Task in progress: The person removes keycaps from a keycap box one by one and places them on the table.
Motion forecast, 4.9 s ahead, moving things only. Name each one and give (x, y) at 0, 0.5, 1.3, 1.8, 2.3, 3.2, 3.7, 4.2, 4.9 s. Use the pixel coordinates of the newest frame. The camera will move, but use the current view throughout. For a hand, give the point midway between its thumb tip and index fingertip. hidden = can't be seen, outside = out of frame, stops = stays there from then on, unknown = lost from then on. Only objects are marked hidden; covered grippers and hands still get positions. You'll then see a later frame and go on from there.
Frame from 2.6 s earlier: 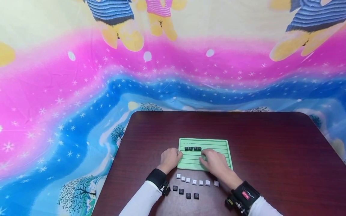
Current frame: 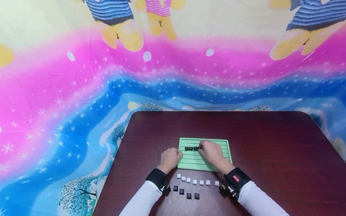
black keycap: (199, 148) (200, 149) (200, 153) (200, 155) (201, 159) (202, 170) (201, 179) (203, 188) (204, 195)
right hand: (201, 149) (201, 150) (202, 154) (202, 156) (203, 161) (204, 171) (204, 181) (206, 191) (207, 198)

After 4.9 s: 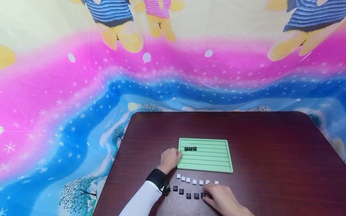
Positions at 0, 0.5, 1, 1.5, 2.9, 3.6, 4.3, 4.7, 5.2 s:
right hand: (206, 198) (207, 199) (209, 200) (208, 200) (205, 194) (204, 179) (203, 169) (202, 163) (200, 158)

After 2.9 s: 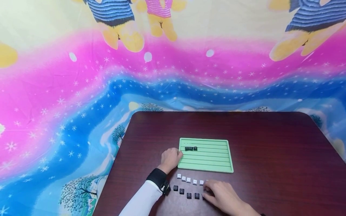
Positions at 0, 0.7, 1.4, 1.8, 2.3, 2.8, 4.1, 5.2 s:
right hand: (206, 194) (205, 179) (204, 169) (203, 163) (201, 158) (200, 154) (197, 148) (198, 150)

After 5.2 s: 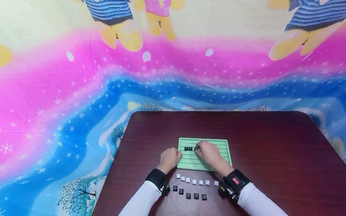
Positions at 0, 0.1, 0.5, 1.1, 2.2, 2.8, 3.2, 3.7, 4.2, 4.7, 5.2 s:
black keycap: (196, 149) (197, 149) (198, 152) (201, 156) (205, 168) (207, 174) (209, 180) (211, 189) (213, 193) stops
right hand: (198, 150) (198, 151) (200, 153) (202, 157) (207, 169) (209, 175) (212, 182) (215, 191) (217, 196) (217, 196) (215, 190)

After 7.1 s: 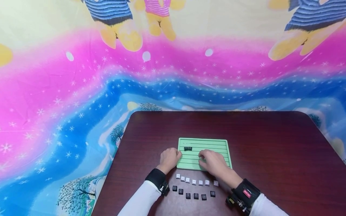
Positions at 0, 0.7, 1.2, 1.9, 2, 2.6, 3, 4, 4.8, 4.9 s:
black keycap: (190, 149) (190, 149) (190, 149) (191, 148) (191, 148) (195, 149) (196, 151) (206, 159) (209, 167) (210, 168)
right hand: (202, 159) (197, 153) (193, 149) (192, 150) (192, 150) (196, 151) (198, 153) (209, 160) (211, 168) (212, 169)

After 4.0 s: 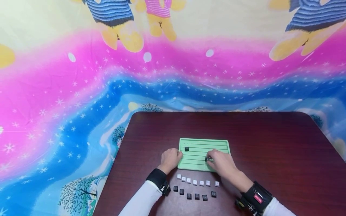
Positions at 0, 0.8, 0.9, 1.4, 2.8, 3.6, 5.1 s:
black keycap: (207, 159) (210, 167) (211, 168) (213, 173) (221, 198) stops
right hand: (210, 161) (212, 168) (213, 169) (215, 175) (226, 201) (223, 197) (210, 170)

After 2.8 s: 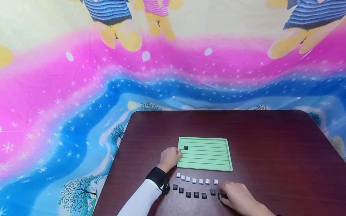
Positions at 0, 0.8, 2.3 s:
right hand: (225, 199) (222, 195) (209, 169)

